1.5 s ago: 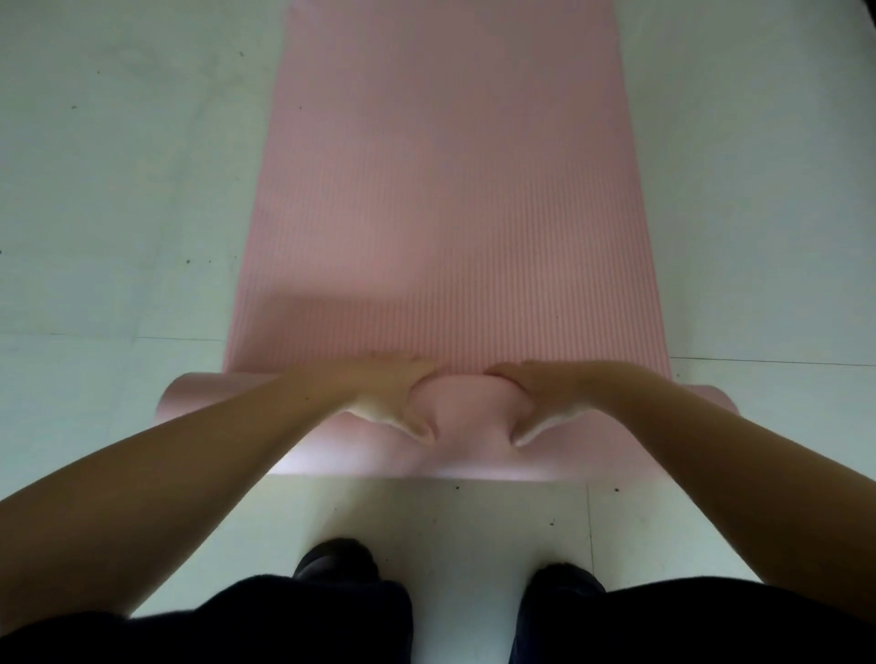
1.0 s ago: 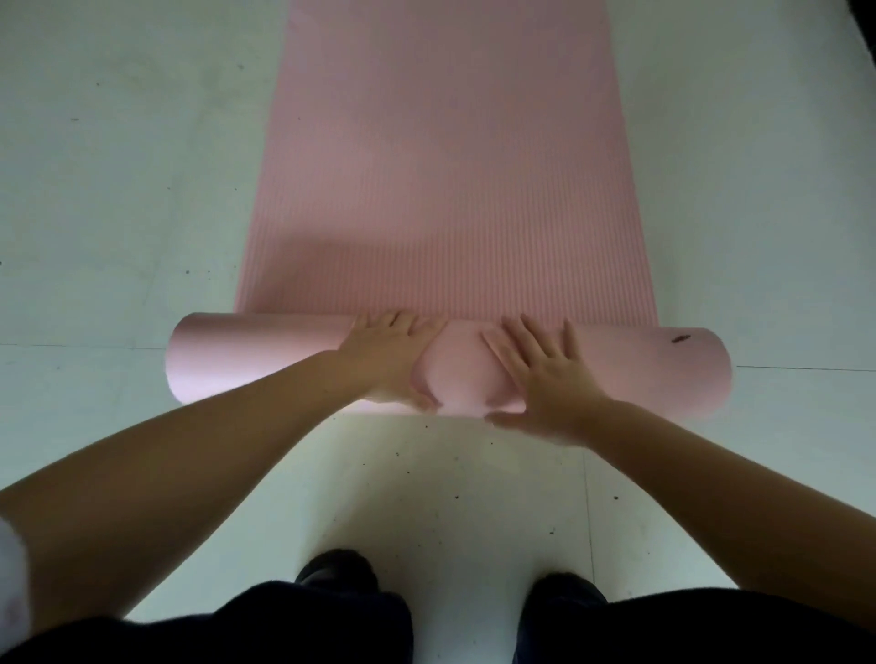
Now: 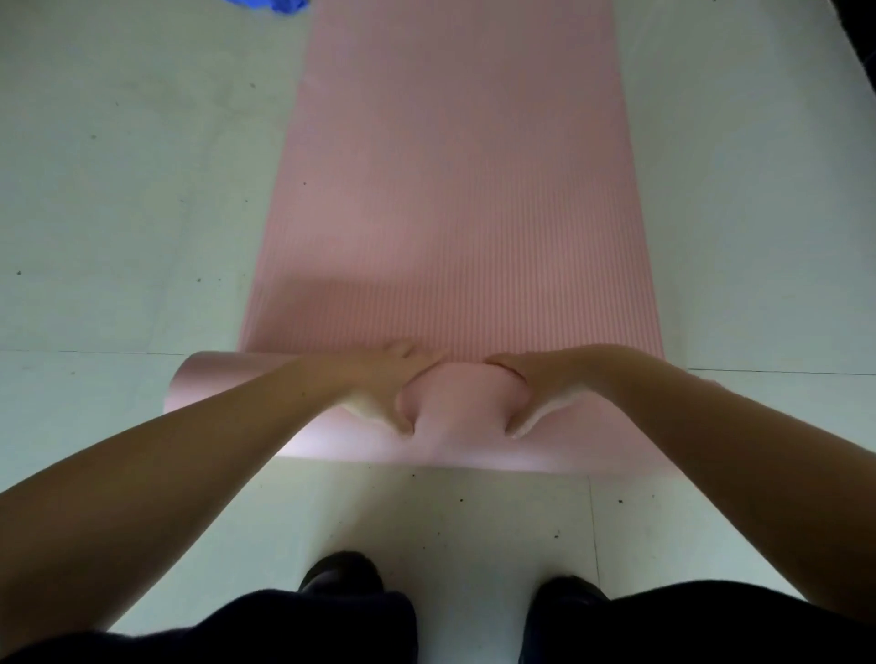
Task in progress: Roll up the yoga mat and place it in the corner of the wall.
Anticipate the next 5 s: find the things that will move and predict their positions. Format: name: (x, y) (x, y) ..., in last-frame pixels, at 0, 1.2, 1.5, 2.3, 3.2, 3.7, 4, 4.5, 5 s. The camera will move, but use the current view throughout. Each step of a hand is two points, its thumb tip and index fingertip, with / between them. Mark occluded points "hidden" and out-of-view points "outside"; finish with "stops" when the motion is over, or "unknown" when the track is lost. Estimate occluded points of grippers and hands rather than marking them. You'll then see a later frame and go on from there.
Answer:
pink yoga mat: (456, 294) (456, 280) (452, 286) (453, 254) (464, 272) (462, 245) (454, 289) (444, 290) (447, 261)
left hand: (408, 434)/(440, 344) (429, 432)/(452, 353) (432, 422)/(449, 335) (450, 379)/(469, 280) (450, 386)/(456, 286) (429, 355)/(460, 257) (437, 413)/(467, 327) (462, 434)/(484, 331) (454, 376)/(478, 264)
right hand: (509, 434)/(487, 358) (508, 423)/(471, 356) (509, 425)/(474, 349) (517, 371)/(504, 288) (524, 322)/(537, 284) (507, 358)/(502, 265) (521, 416)/(496, 324) (524, 383)/(510, 313) (528, 382)/(505, 279)

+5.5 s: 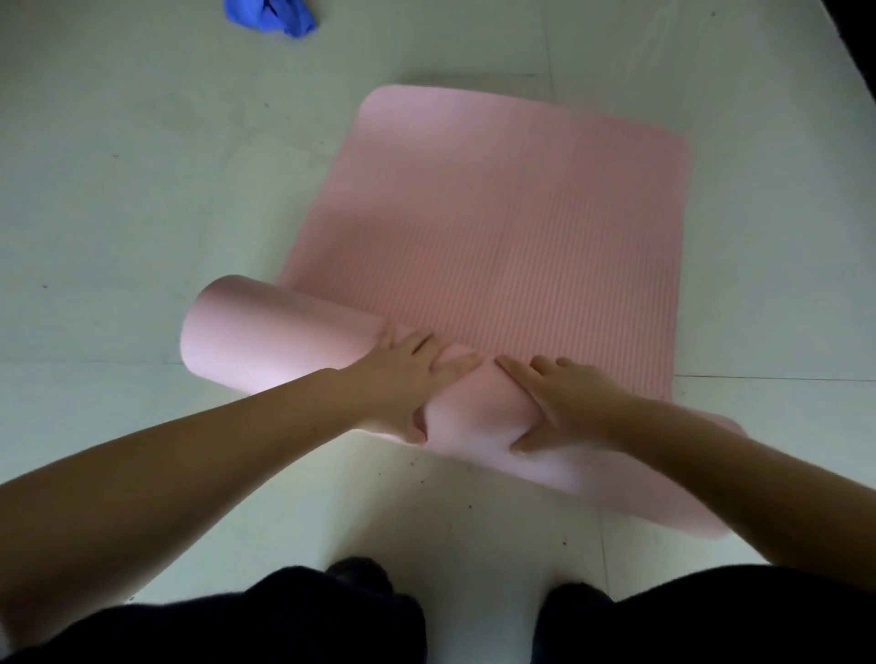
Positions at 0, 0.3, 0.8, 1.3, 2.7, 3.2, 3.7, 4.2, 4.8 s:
pink yoga mat: (482, 329) (487, 309) (499, 245) (490, 291) (477, 294) (489, 224) (492, 200) (504, 162) hidden
left hand: (431, 434)/(478, 341) (468, 411)/(496, 307) (459, 328)/(481, 230) (463, 371)/(480, 285) (451, 345)/(493, 260) (433, 201)/(418, 152) (285, 142)/(258, 174) (299, 115)/(305, 165) unknown
right hand: (510, 445)/(497, 350) (526, 373)/(523, 288) (524, 350)/(543, 245) (546, 375)/(535, 294) (533, 354)/(525, 263) (575, 231)/(554, 178) (528, 223)/(527, 163) (569, 222)/(550, 140) unknown

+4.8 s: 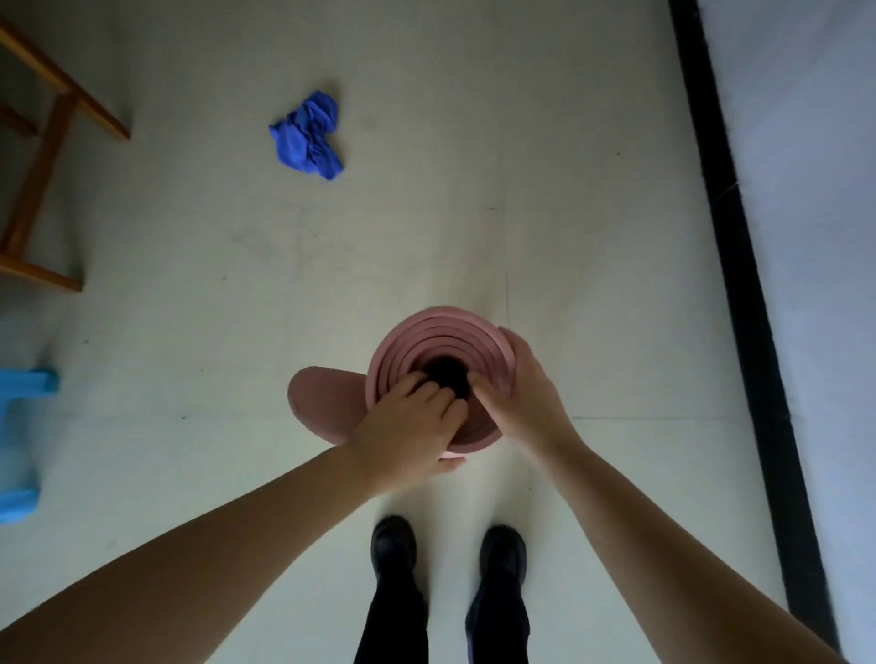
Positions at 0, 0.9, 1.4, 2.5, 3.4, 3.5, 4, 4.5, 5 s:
pink yoga mat: (438, 382) (470, 360) (464, 376) outside outside outside outside outside outside
left hand: (452, 463)/(443, 421) (373, 373)/(398, 380) (427, 389)/(406, 351) unknown
right hand: (465, 367)/(497, 325) (488, 360)/(506, 312) (488, 384)/(505, 350) unknown

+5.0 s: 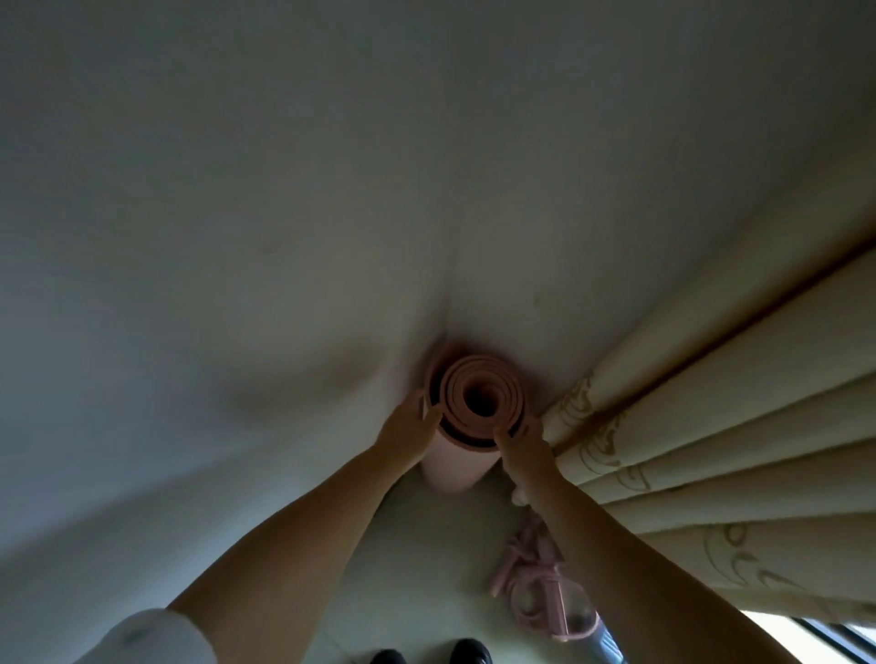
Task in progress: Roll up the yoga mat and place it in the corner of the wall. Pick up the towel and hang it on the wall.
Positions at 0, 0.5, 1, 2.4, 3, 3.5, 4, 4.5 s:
pink yoga mat: (472, 418) (463, 437) stops
left hand: (442, 401)/(425, 387) (418, 422)/(394, 345) outside unknown
right hand: (494, 419)/(517, 411) (466, 408)/(467, 337) outside unknown

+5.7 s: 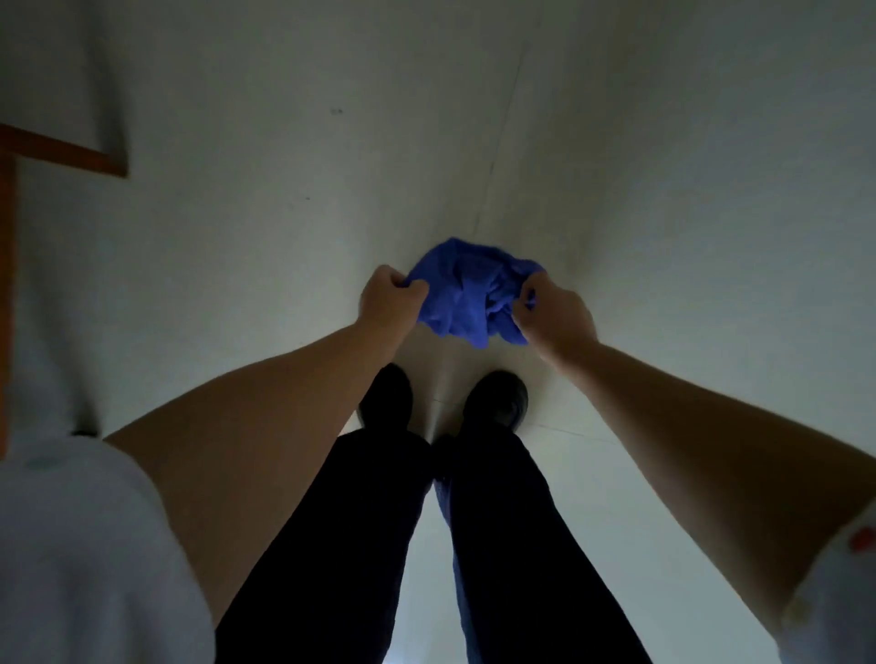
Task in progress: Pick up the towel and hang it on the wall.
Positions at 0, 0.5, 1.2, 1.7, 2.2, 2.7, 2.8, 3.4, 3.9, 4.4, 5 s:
blue towel: (472, 290) hidden hidden hidden hidden outside outside outside hidden hidden hidden

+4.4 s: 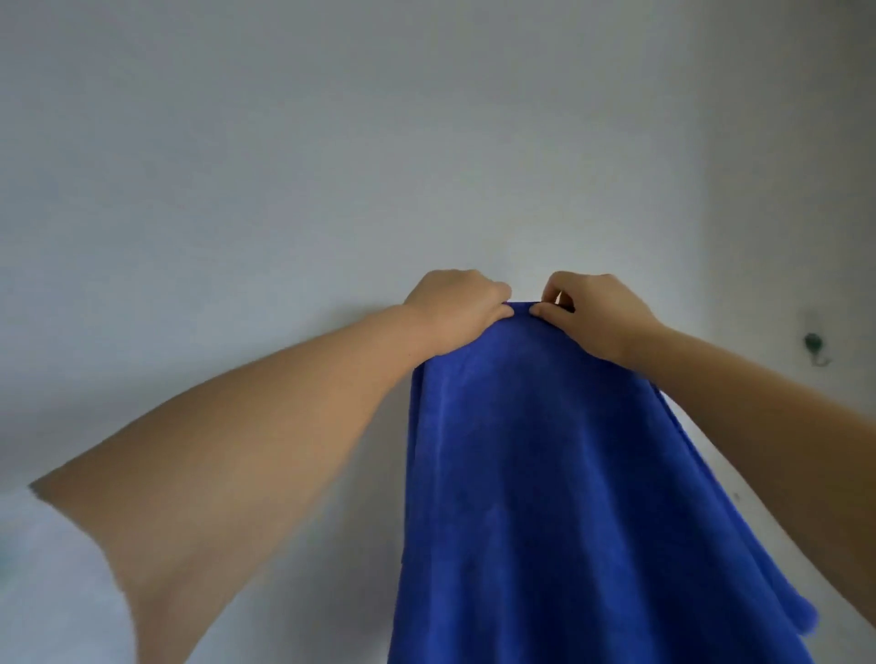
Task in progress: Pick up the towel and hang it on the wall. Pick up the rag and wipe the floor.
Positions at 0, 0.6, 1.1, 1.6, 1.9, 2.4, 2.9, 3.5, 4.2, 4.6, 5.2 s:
blue towel: (554, 500) (475, 483) (470, 568) (470, 568) hidden hidden hidden hidden hidden hidden hidden
left hand: (513, 297)/(484, 305) (468, 323)/(462, 323) (408, 400)/(400, 385) outside unknown
right hand: (535, 302)/(546, 312) (502, 327)/(509, 336) (512, 427)/(492, 398) outside unknown

